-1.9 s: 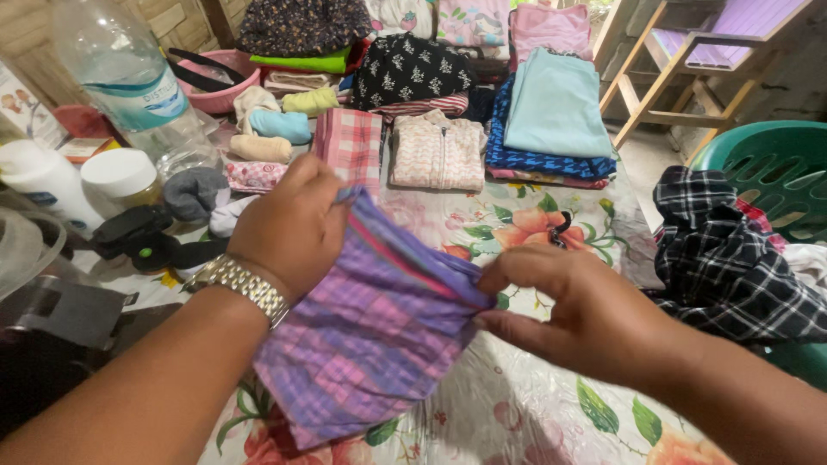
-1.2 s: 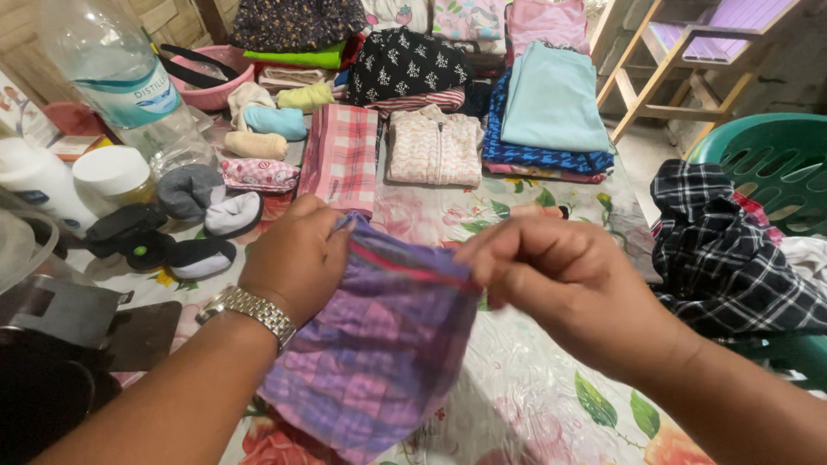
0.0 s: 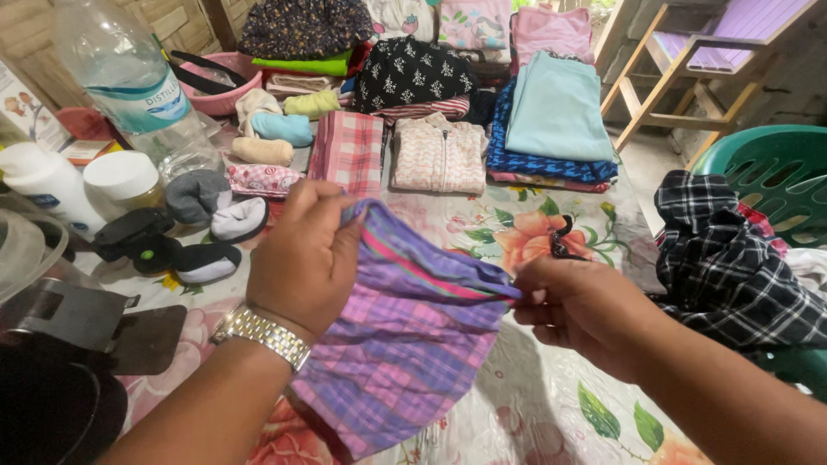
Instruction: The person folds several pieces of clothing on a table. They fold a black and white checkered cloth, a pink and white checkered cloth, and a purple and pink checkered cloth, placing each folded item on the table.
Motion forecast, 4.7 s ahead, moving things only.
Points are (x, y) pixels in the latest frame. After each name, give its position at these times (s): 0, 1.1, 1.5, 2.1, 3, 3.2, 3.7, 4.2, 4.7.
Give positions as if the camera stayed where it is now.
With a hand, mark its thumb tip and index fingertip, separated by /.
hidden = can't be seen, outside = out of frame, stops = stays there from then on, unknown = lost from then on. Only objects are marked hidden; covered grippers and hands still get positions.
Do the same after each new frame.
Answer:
purple and pink checkered cloth: (398, 329) (396, 326) (402, 333) (399, 326) (385, 304) (387, 298) (409, 312) (452, 308) (463, 313)
left hand: (358, 219)/(356, 204) (371, 229)/(371, 209) (388, 261)/(397, 237) (362, 237)/(363, 213) (331, 204)/(334, 197) (324, 189)/(330, 183) (321, 210)/(322, 187) (361, 225)/(366, 209) (384, 252)/(377, 235)
right hand: (523, 279)/(521, 288) (502, 285)/(521, 284) (517, 280)/(525, 266) (515, 270)/(498, 278) (513, 280)/(527, 275) (518, 284)/(528, 278) (533, 256)/(532, 275) (533, 231)/(536, 223) (528, 261)/(517, 237)

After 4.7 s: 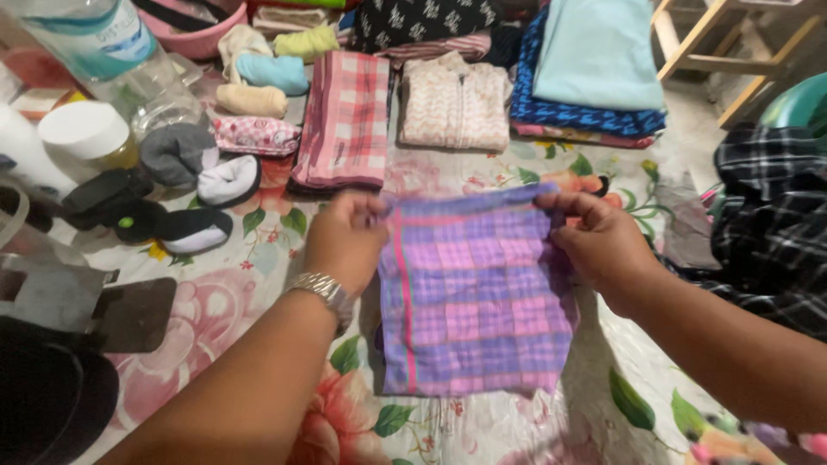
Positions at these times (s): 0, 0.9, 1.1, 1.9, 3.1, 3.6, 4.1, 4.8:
purple and pink checkered cloth: (474, 294) (478, 273) (476, 281) (466, 307) (453, 314) (463, 295) (463, 295) (465, 312)
left hand: (387, 225)/(379, 205) (393, 240)/(387, 241) (410, 254)/(402, 258) (404, 323)/(389, 331) (468, 323)/(446, 267) (476, 249)/(466, 220) (489, 273)/(453, 222) (420, 436)/(422, 416)
right hand: (551, 237)/(539, 209) (549, 233)/(574, 210) (538, 276)/(536, 264) (538, 333)/(534, 281) (471, 348)/(481, 277) (444, 323)/(474, 238) (479, 285)/(482, 228) (503, 250)/(520, 242)

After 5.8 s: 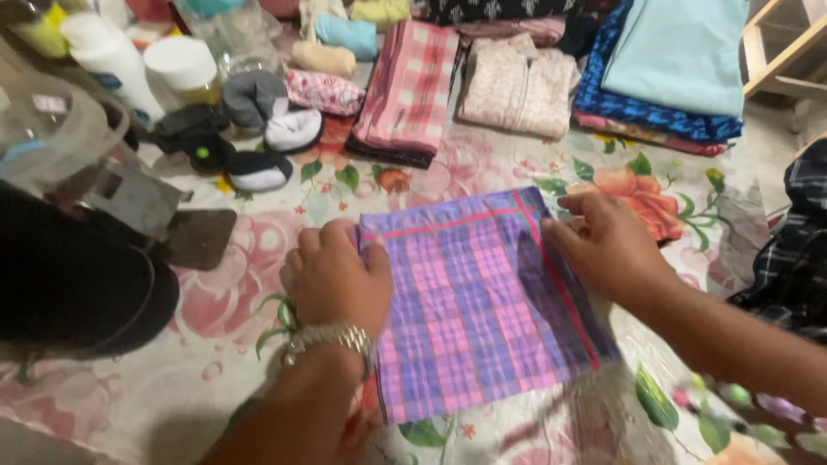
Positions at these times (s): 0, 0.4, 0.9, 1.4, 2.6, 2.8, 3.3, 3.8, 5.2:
purple and pink checkered cloth: (481, 305) (476, 306) (494, 306) (471, 314) (470, 300) (465, 299) (450, 294) (448, 307) (490, 315)
left hand: (382, 244)/(354, 225) (367, 229)/(345, 229) (416, 266)/(393, 241) (366, 271)/(352, 267) (375, 255)/(337, 222) (379, 238)/(352, 246) (365, 238)/(341, 220) (428, 275)/(404, 224) (387, 374)/(399, 358)
right hand: (548, 224)/(567, 203) (533, 220)/(560, 198) (516, 246)/(541, 227) (495, 228)/(519, 200) (457, 291)/(483, 204) (477, 264)/(499, 207) (444, 291)/(461, 231) (460, 280)/(480, 219) (578, 387)/(562, 314)

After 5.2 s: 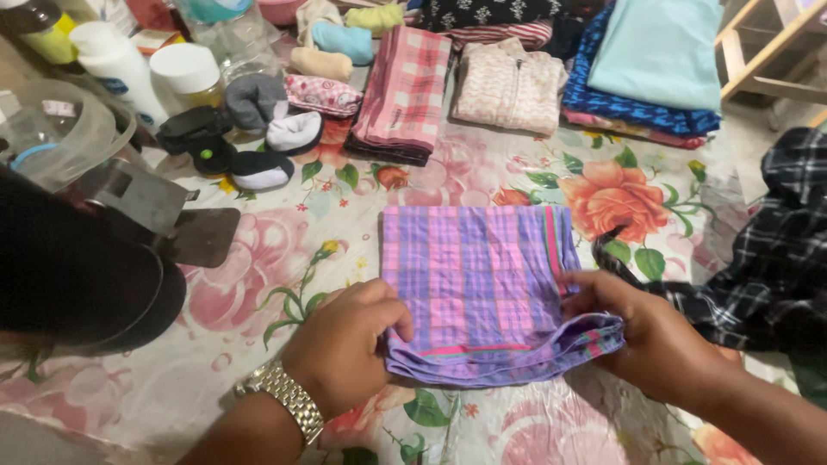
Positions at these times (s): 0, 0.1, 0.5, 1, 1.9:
purple and pink checkered cloth: (485, 294) (486, 296) (496, 254) (490, 256) (480, 244)
left hand: (390, 352)/(401, 336) (396, 359)/(396, 335) (419, 218)/(410, 236) (411, 225)/(391, 225) (488, 269)/(468, 207)
right hand: (569, 358)/(552, 291) (576, 359)/(558, 323) (563, 235)/(557, 241) (550, 223)/(580, 229) (501, 263)/(513, 211)

